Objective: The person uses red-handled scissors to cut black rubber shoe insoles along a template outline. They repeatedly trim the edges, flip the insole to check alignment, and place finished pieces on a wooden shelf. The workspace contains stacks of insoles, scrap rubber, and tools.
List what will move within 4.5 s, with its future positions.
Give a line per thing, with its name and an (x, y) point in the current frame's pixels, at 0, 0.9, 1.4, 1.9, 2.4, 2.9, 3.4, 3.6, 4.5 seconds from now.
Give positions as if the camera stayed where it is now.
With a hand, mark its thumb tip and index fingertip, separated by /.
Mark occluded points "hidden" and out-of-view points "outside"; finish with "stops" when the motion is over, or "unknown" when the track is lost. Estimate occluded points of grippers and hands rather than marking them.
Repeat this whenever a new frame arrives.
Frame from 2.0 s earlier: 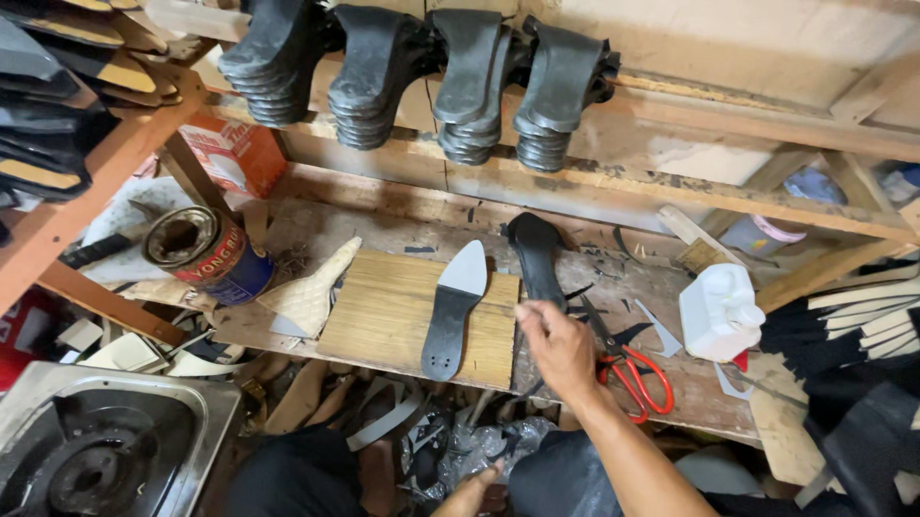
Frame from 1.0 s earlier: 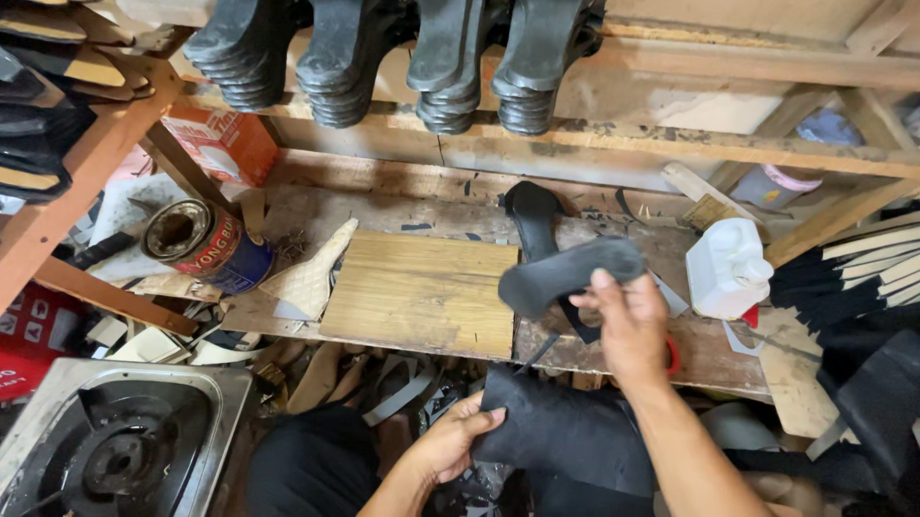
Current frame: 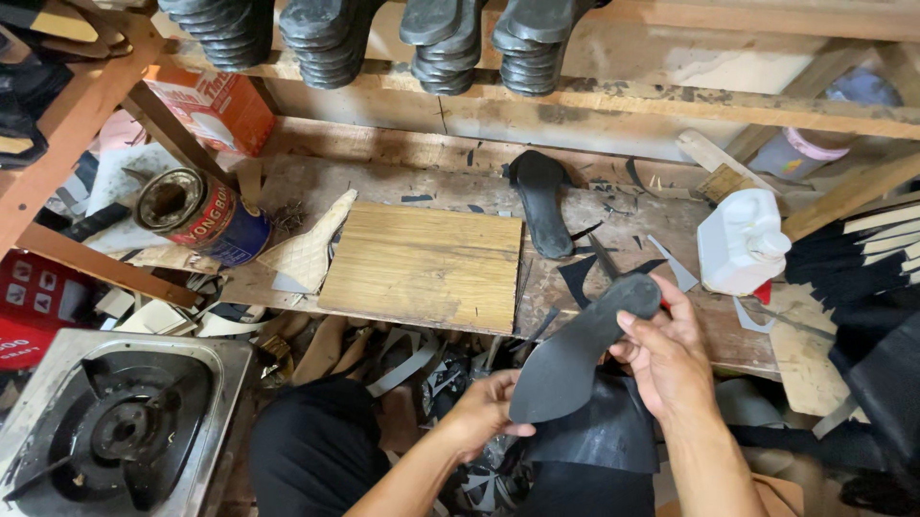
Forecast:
black pointed shoe insole: (582, 348) (692, 433) (899, 376) (681, 328) (530, 378) (516, 364) stops
black leather-like sheet: (592, 431) (582, 415) (646, 319) (580, 293) (593, 296) stops
left hand: (532, 399)/(537, 381) (546, 398)/(549, 385) (558, 308)/(571, 295) (488, 284)/(499, 280) (474, 297)/(488, 288) (470, 304)/(487, 293) stops
right hand: (635, 316)/(654, 279) (667, 465)/(637, 440) (873, 387)/(867, 371) (657, 379)/(678, 390) (545, 410)/(538, 375) (531, 389)/(523, 361) (529, 395)/(523, 366) stops

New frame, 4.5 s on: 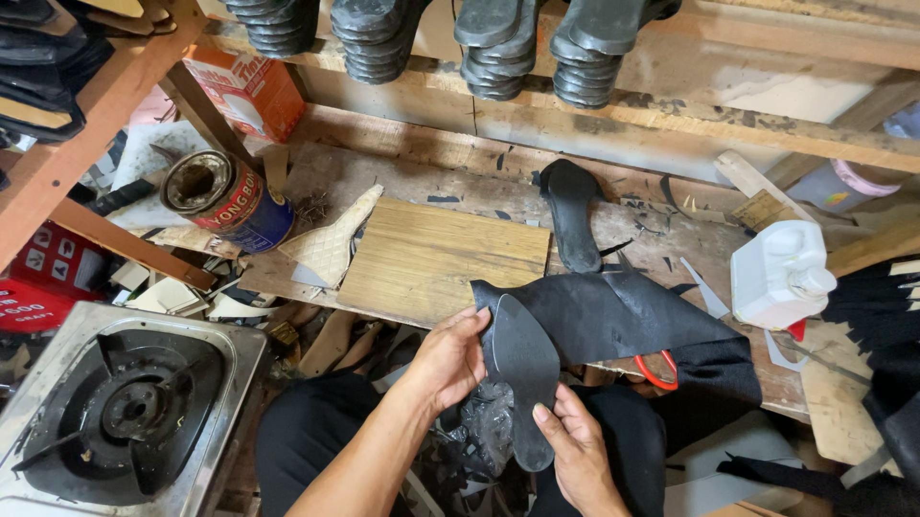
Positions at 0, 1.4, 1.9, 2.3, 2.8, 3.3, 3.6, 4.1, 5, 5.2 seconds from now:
black pointed shoe insole: (526, 379) (507, 377) (538, 333) (532, 342) (542, 346) (542, 354) (537, 391) (525, 403) (523, 382) (519, 385)
black leather-like sheet: (611, 319) (611, 327) (634, 301) (628, 304) (621, 305) (646, 325) (636, 388) (612, 402) stops
red-handled scissors: (651, 362) (651, 362) (651, 362) (651, 362) (651, 362) (651, 362) (651, 362) (644, 295) (568, 479) (553, 484)
left hand: (485, 309)/(504, 305) (505, 346)/(508, 328) (535, 302)/(541, 280) (531, 308)/(536, 287) (544, 311)/(548, 293) (544, 320)/(551, 296) (543, 358)/(553, 332) (533, 374)/(541, 351) (535, 351)/(548, 327) (532, 355)/(546, 328)
right hand: (538, 409)/(534, 376) (554, 395)/(548, 375) (655, 357)/(659, 358) (639, 338)/(664, 343) (642, 341)/(663, 340) (682, 367)/(713, 371) (676, 480)/(675, 455) (623, 340)/(646, 307) (568, 462)/(546, 460) (542, 468)/(523, 466)

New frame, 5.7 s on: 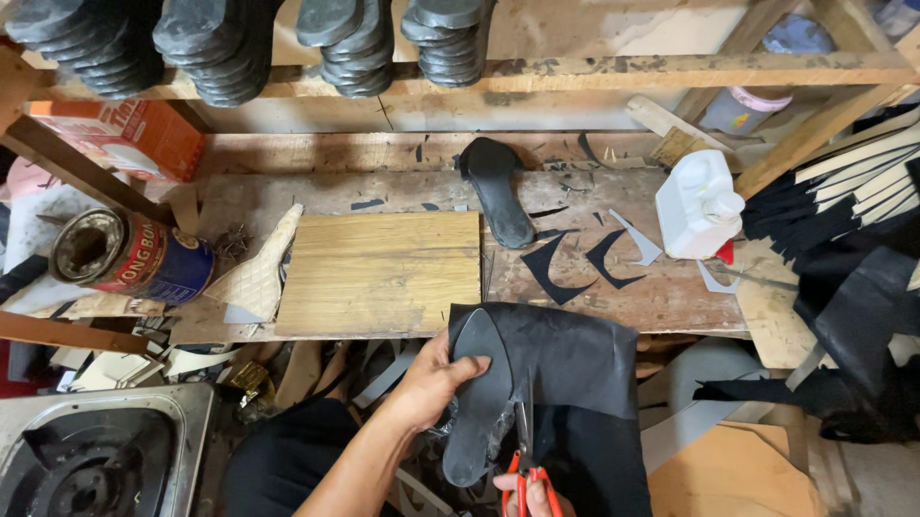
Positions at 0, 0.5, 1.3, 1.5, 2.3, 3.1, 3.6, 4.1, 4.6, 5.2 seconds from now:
black pointed shoe insole: (479, 395) (482, 400) (480, 402) (481, 402) (480, 403) (465, 400) (458, 397) stops
red-handled scissors: (528, 457) (524, 455) (525, 458) (527, 445) (525, 430) (517, 411) (512, 405) (508, 398) (510, 386) (507, 383)
left hand: (485, 362)/(492, 333) (486, 366)/(493, 336) (485, 369)/(492, 339) (486, 370)/(492, 337) (483, 371)/(491, 340) (470, 368)/(478, 335) (464, 366)/(470, 328) (462, 371)/(467, 331) stops
right hand: (511, 444)/(494, 448) (518, 447)/(500, 452) (526, 447)/(505, 454) (528, 444)/(507, 451) (531, 443)/(518, 444) (530, 424)/(507, 440) (525, 412)/(502, 440) (525, 402)/(503, 441) (522, 390)/(506, 438) (522, 390)/(502, 420)

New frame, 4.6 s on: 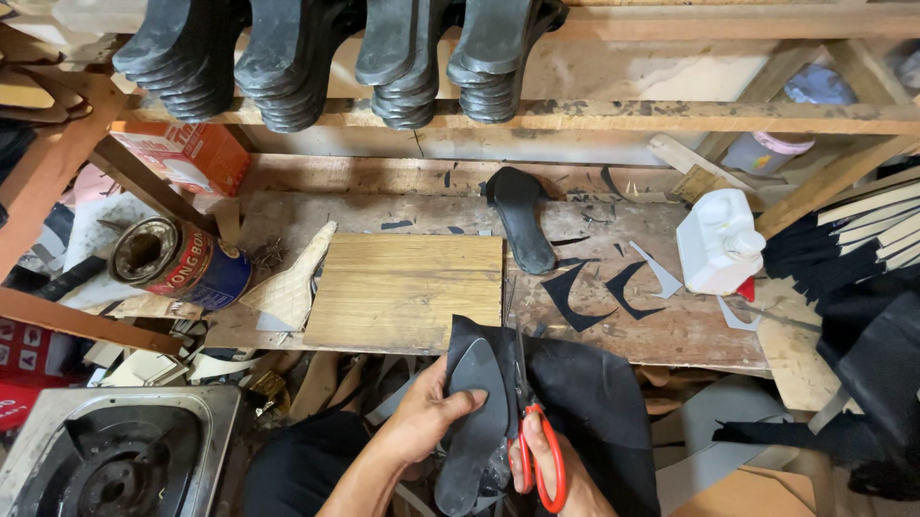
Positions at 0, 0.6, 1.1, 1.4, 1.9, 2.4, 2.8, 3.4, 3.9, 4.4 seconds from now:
black pointed shoe insole: (474, 425) (470, 422) (453, 364) (466, 363) (465, 369) (469, 376) (472, 386) (462, 380) (469, 377) (467, 372)
red-handled scissors: (529, 406) (526, 403) (524, 413) (520, 399) (520, 403) (523, 405) (522, 404) (524, 403) (531, 383) (537, 378)
left hand: (479, 397)/(488, 358) (475, 393)/(484, 356) (451, 334)/(451, 294) (468, 331)/(470, 292) (468, 333)/(469, 295) (472, 341)/(475, 305) (479, 358)/(483, 317) (474, 357)/(478, 312) (487, 356)/(496, 308) (486, 345)/(498, 309)
right hand: (537, 415)/(519, 464) (538, 415)/(515, 445) (530, 429)/(511, 425) (529, 426)/(508, 421) (524, 427)/(507, 433) (527, 430)/(508, 436) (533, 422)/(506, 433) (538, 418)/(508, 435) (540, 392)/(513, 416) (549, 395)/(522, 415)

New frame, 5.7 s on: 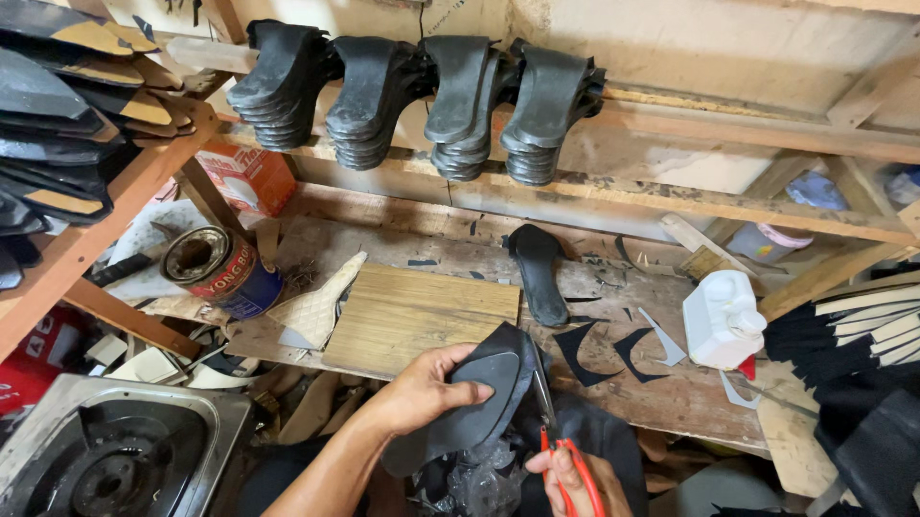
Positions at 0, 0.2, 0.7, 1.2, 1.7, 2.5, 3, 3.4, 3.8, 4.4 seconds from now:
black pointed shoe insole: (457, 411) (457, 410) (438, 412) (438, 414) (428, 421) (433, 431) (440, 442) (450, 417) (474, 393) (487, 409)
red-handled scissors: (553, 434) (556, 441) (556, 463) (555, 458) (566, 485) (569, 488) (563, 482) (581, 442) (625, 375) (591, 386)
left hand: (489, 395)/(504, 367) (484, 396)/(498, 365) (474, 393)/(484, 374) (474, 409)/(493, 374) (462, 427)/(491, 363) (469, 450)/(506, 370) (479, 465)/(519, 382) (479, 410)/(493, 350) (466, 356)/(472, 331) (479, 363)/(486, 340)
right hand: (565, 447)/(540, 471) (572, 457)/(552, 483) (571, 480)/(551, 493) (574, 481)/(552, 502) outside outside outside (604, 463)/(588, 480) (613, 391)/(638, 402) (580, 403)/(582, 412)

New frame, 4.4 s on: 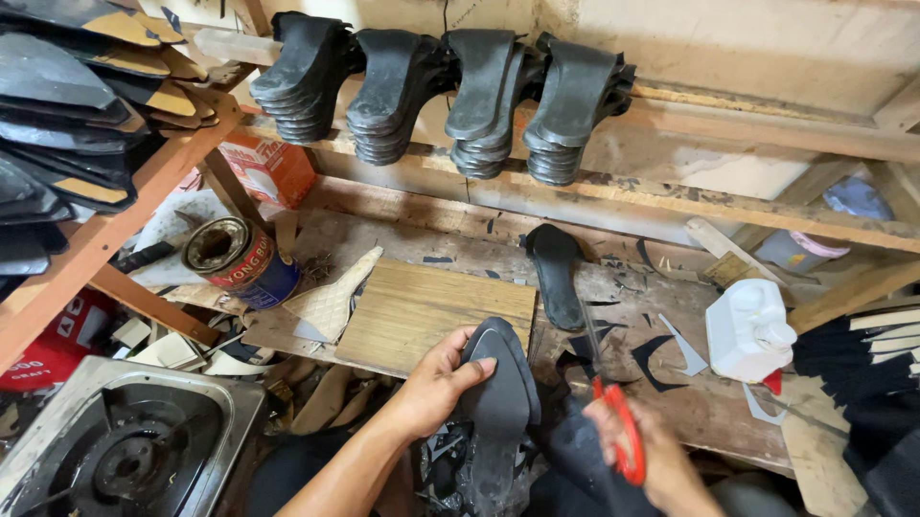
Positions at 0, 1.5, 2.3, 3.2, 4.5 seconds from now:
black pointed shoe insole: (499, 409) (492, 439) (472, 448) (478, 432) (512, 411)
red-handled scissors: (605, 391) (557, 434) (558, 441) (640, 377) (650, 372)
left hand: (492, 363)/(500, 340) (505, 397)/(519, 374) (504, 417)/(523, 400) (482, 377)/(495, 357) (513, 415)/(511, 403)
right hand: (594, 407)/(595, 416) (567, 463)/(547, 462) (569, 471)/(557, 469) (632, 399)/(656, 411) (550, 388)/(543, 369)

